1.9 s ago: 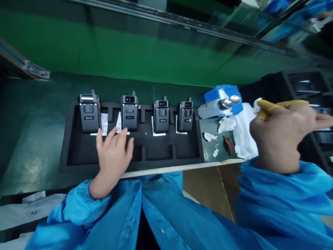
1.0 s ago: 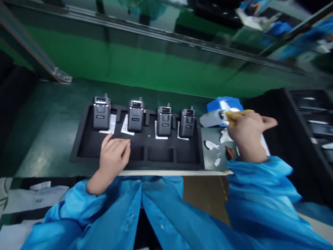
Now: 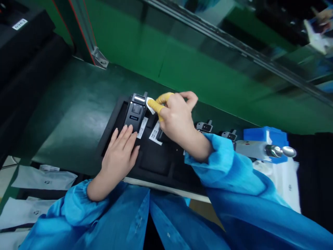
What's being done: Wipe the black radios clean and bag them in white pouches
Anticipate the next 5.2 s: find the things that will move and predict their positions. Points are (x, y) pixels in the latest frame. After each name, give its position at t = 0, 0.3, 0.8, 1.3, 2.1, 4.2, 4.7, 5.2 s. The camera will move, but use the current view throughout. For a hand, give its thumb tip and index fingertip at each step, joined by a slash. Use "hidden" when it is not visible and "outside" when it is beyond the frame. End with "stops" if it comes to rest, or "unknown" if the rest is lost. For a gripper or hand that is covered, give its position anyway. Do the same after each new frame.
black radio: (136, 113) (136, 113) (136, 113) (136, 113) (136, 113) (134, 119) (135, 111) (137, 102)
small white wipe: (150, 105) (137, 97) (144, 96) (135, 92) (149, 100) hidden hidden (164, 172)
left hand: (136, 146)/(139, 133) (136, 145)/(138, 133) (136, 144)/(138, 134) (136, 144)/(138, 134) (136, 144)/(138, 134) (142, 138)/(125, 120) unknown
right hand: (158, 107)/(148, 109) (142, 102)/(141, 110) (150, 100)/(147, 108) (141, 88)/(142, 100) (156, 104)/(152, 112) unknown

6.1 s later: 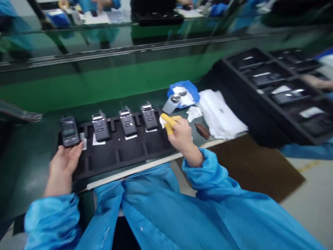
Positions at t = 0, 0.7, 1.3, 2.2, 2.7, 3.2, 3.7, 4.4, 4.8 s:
black radio: (101, 127) (101, 127) (94, 122) (97, 124) stops
black radio: (127, 122) (127, 122) (127, 122) (127, 122) (127, 122) (123, 115) (125, 118) (128, 118) (128, 118)
small white wipe: (163, 121) (182, 119) stops
small white wipe: (180, 128) (180, 128) (180, 128) (180, 128) (180, 128) (180, 128) (180, 128) (180, 128) (166, 111)
right hand: (168, 126)/(162, 123) (154, 129)/(163, 113) (151, 118)/(157, 113) (153, 128)/(155, 121) (125, 139)/(137, 120) (128, 117)/(122, 121) (131, 130)/(128, 126) (188, 128)/(182, 127) (172, 113)/(165, 111)

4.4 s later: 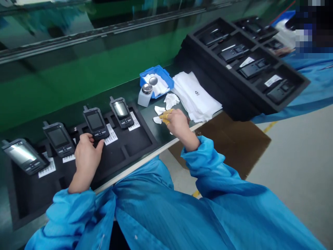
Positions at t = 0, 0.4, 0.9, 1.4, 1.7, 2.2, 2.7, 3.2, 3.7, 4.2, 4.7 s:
small white wipe: (158, 120) (139, 106) (122, 125) (125, 121) (118, 106) (123, 111) (117, 112) (129, 131) (97, 132) (101, 116) (92, 118)
left hand: (103, 141)/(94, 137) (119, 142)/(117, 141) (139, 144)/(131, 134) (138, 144)/(132, 136) (138, 144)/(132, 136) (138, 145)/(132, 137) (137, 145)/(133, 138) (133, 147)/(130, 141) (117, 152)/(110, 146) (116, 153)/(111, 146) (114, 153)/(112, 148)
right hand: (165, 120)/(160, 120) (144, 108)/(138, 107) (125, 124)/(120, 125) (127, 121)/(123, 123) (120, 108)/(120, 112) (123, 113)/(123, 116) (120, 108)/(119, 112) (135, 128)/(130, 132) (97, 132)/(100, 133) (106, 117)/(103, 119) (95, 118)/(98, 120)

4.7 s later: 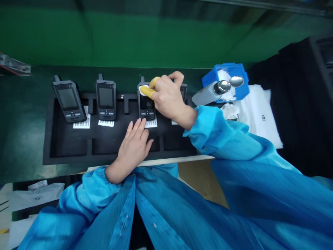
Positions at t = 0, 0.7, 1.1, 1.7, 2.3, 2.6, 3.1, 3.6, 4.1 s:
small white wipe: (144, 90) (111, 89) (101, 88) (98, 87) (116, 100) (106, 104) (66, 93) (65, 91) (72, 89)
left hand: (151, 138)/(149, 131) (118, 133)/(115, 127) (121, 135)/(117, 128) (120, 136)/(119, 128) (118, 135)/(117, 129) (113, 135)/(113, 129) (86, 138)/(91, 134) (86, 137)/(92, 131) (85, 138)/(92, 132)
right hand: (149, 91)/(145, 95) (118, 88)/(112, 91) (107, 97)/(105, 98) (104, 88)/(105, 93) (121, 102)/(114, 101) (110, 106)/(107, 107) (67, 93)/(73, 96) (67, 96)/(76, 100) (70, 86)/(80, 93)

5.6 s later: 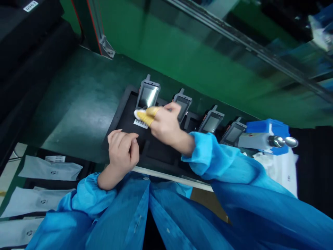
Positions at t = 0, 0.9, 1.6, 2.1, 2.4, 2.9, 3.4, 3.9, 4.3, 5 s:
black radio: (234, 133) (234, 133) (234, 133) (234, 133) (234, 133) (235, 133) outside outside outside outside
small white wipe: (139, 114) hidden (239, 168) stops
white pouch: (284, 172) (284, 172) (293, 166) (322, 181) (219, 161) (198, 165) (204, 163) (208, 163) (215, 167) (262, 187)
left hand: (133, 138)/(139, 137) (139, 136)/(142, 135) (186, 145)/(179, 139) (237, 171)/(221, 158) (310, 182)/(258, 155) (244, 164)/(225, 161) (248, 167)/(231, 162) (263, 176)/(239, 161) (288, 175)/(256, 153) outside

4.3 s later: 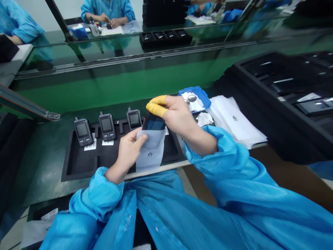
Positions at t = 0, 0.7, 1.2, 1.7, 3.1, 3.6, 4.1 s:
black radio: (134, 119) (134, 119) (134, 119) (134, 119) (137, 121) (134, 104) (135, 119)
black radio: (154, 125) (176, 137) hidden hidden hidden hidden hidden
white pouch: (150, 149) (177, 145) (165, 136) (159, 131) stops
white pouch: (235, 120) (235, 120) (231, 114) (229, 113) (130, 153) (131, 155) (132, 156)
left hand: (148, 132)/(147, 128) (175, 128)/(183, 119) unknown
right hand: (147, 107)/(146, 108) (166, 159)/(171, 110) (234, 102)/(233, 101) (249, 98)/(247, 101) (129, 107)/(131, 107) (134, 79)/(132, 84) (137, 91)/(136, 97)

